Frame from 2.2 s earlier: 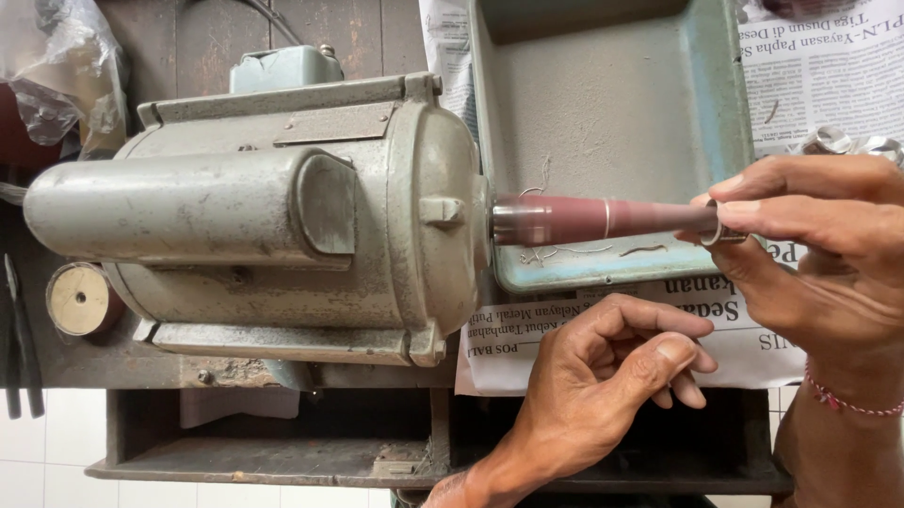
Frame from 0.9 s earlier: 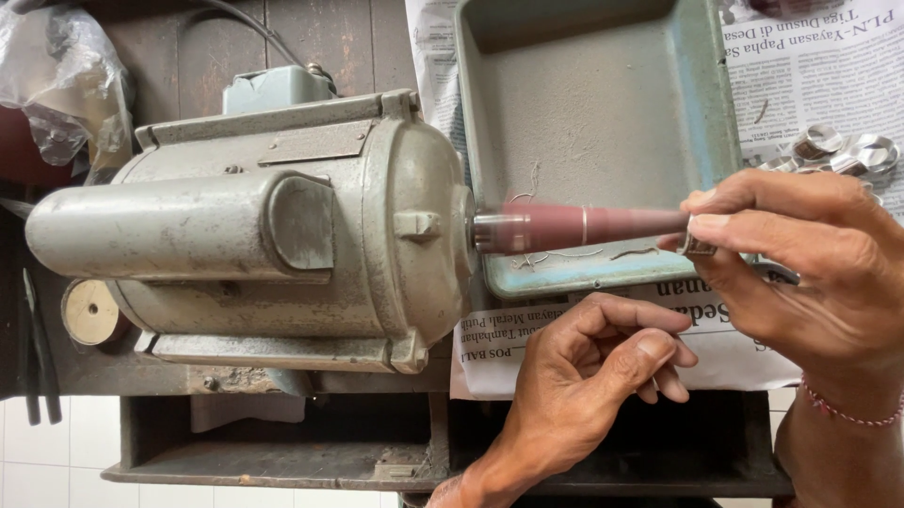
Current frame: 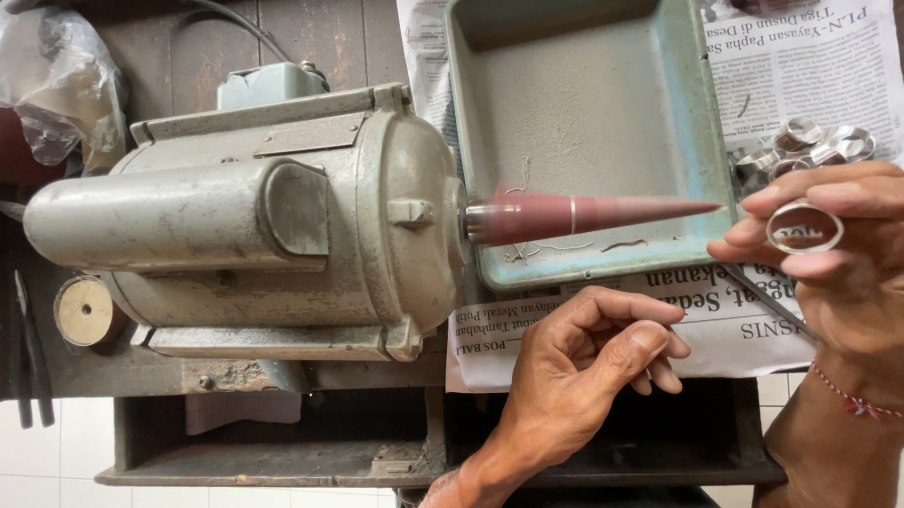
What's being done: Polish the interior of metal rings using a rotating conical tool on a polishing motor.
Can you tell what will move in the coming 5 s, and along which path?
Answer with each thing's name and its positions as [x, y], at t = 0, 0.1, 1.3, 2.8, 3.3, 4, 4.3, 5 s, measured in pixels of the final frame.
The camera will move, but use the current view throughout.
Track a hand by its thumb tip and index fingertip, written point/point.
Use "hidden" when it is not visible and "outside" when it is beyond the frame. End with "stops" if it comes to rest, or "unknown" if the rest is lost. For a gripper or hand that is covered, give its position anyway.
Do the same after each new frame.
silver metal ring: [804, 227] [797, 228] [825, 238] [655, 212] [658, 209] [655, 223] stops
right hand: [809, 244]/[821, 187] [841, 226]/[799, 190] [863, 253]/[798, 201] [645, 222]/[660, 183] [648, 218]/[658, 183] [640, 232]/[666, 197] [646, 228]/[662, 186] [637, 234]/[660, 198]

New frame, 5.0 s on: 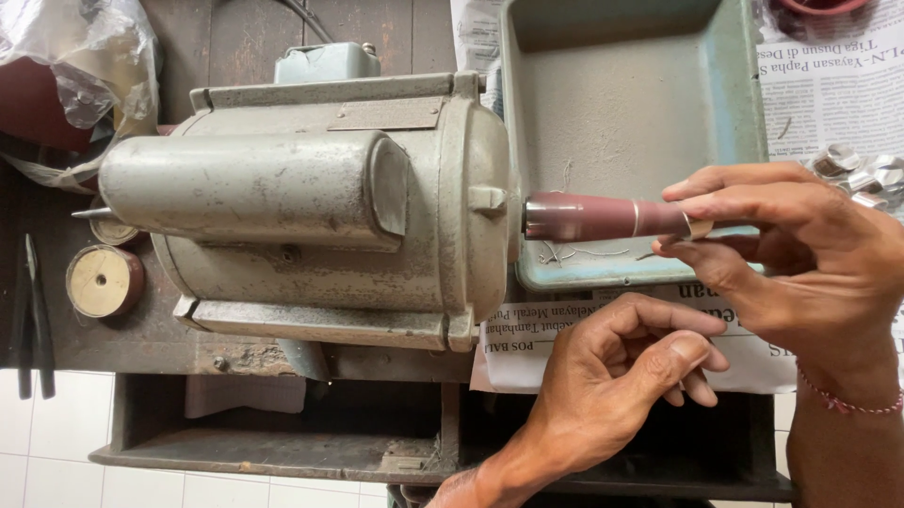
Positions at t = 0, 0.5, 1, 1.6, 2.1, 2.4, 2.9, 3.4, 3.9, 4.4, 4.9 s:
right hand: [677, 240]/[706, 206] [667, 246]/[696, 197] [669, 241]/[692, 194] [671, 239]/[704, 207] [666, 232]/[684, 194] [667, 237]/[683, 195] [675, 238]/[678, 197] [678, 226]/[691, 197] [672, 224]/[683, 197] [674, 240]/[712, 200] [681, 225]/[689, 202]

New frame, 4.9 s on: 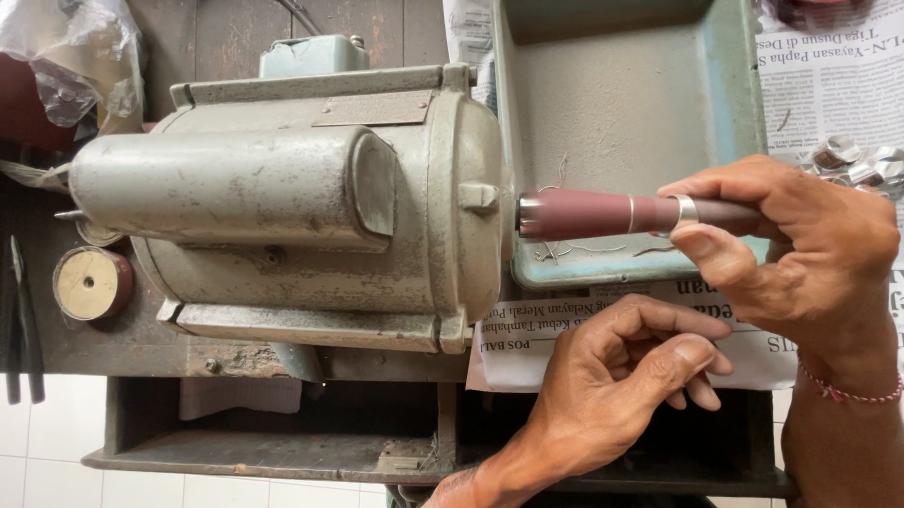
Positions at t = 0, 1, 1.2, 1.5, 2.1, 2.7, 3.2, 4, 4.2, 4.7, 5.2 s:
silver metal ring: [685, 212] [690, 224] [698, 221] [678, 227] [681, 216] [714, 213] [723, 224] [727, 212] [721, 220] [729, 219] [736, 218]
right hand: [679, 218]/[687, 194] [671, 241]/[696, 198] [681, 242]/[721, 201] [667, 234]/[695, 214] [678, 221]/[688, 189] [701, 227]/[742, 186] [705, 259]/[733, 206] [710, 247]/[743, 195] [701, 253]/[748, 206] [702, 244]/[760, 201] [712, 234]/[755, 214]

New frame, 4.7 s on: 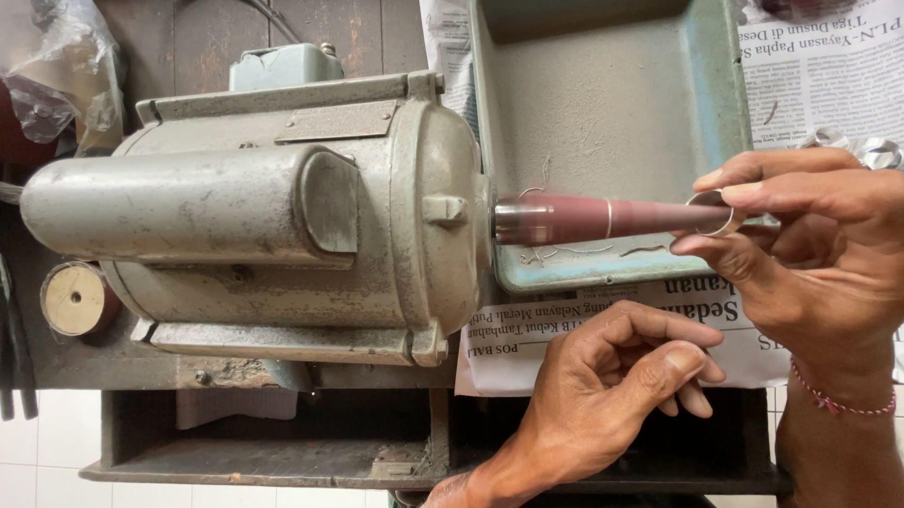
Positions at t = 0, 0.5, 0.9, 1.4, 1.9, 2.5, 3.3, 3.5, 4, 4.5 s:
right hand: [687, 239]/[744, 195] [697, 229]/[738, 208] [698, 228]/[714, 231] [689, 240]/[728, 213] [698, 233]/[718, 237] [683, 234]/[730, 234] [695, 239]/[716, 229] [684, 234]/[713, 233] [696, 235]/[724, 207] [693, 229]/[711, 226]

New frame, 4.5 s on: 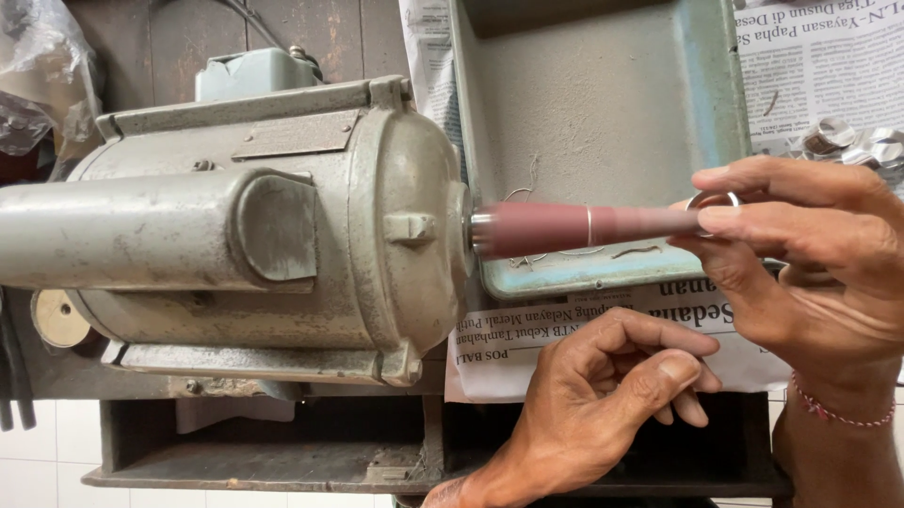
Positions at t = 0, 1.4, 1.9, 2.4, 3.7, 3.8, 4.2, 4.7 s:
silver metal ring: [713, 213] [765, 184] [720, 225] [784, 192] [739, 222] [739, 221] [732, 225] [730, 228]
right hand: [693, 225]/[712, 222] [743, 196]/[759, 164] [709, 239]/[725, 223] [783, 209]/[805, 154] [745, 246]/[732, 195] [744, 242]/[730, 193] [753, 241]/[730, 189] [758, 238]/[721, 192]

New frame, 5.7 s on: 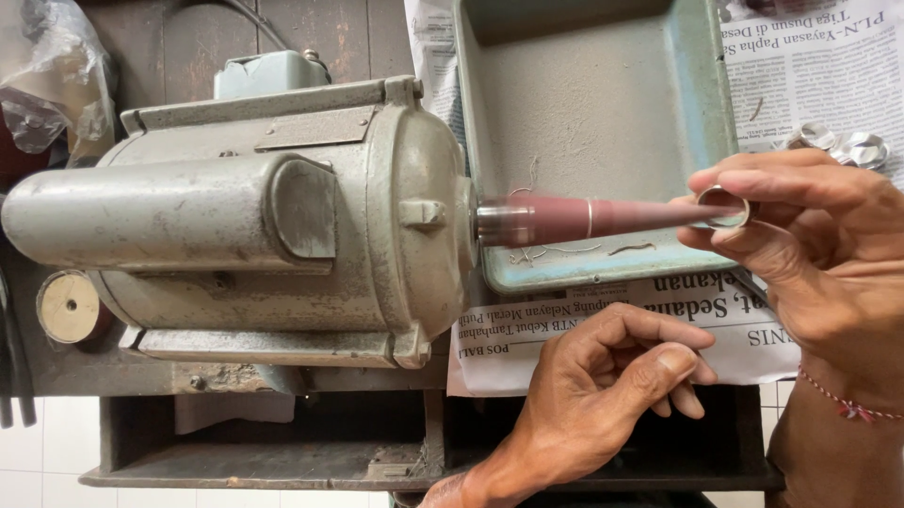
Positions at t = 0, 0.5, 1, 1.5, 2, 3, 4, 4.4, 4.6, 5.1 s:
silver metal ring: [722, 207] [722, 217] [717, 214] [712, 213] [719, 213] [721, 213] [720, 220] [717, 232] [716, 224] [706, 219]
right hand: [724, 234]/[740, 187] [735, 243]/[728, 200] [695, 233]/[727, 223] [707, 214]/[729, 188] [693, 217]/[728, 209] [691, 229]/[750, 219] [698, 228]/[731, 220] [689, 240]/[732, 230] [690, 233]/[731, 228] [677, 234]/[723, 210]

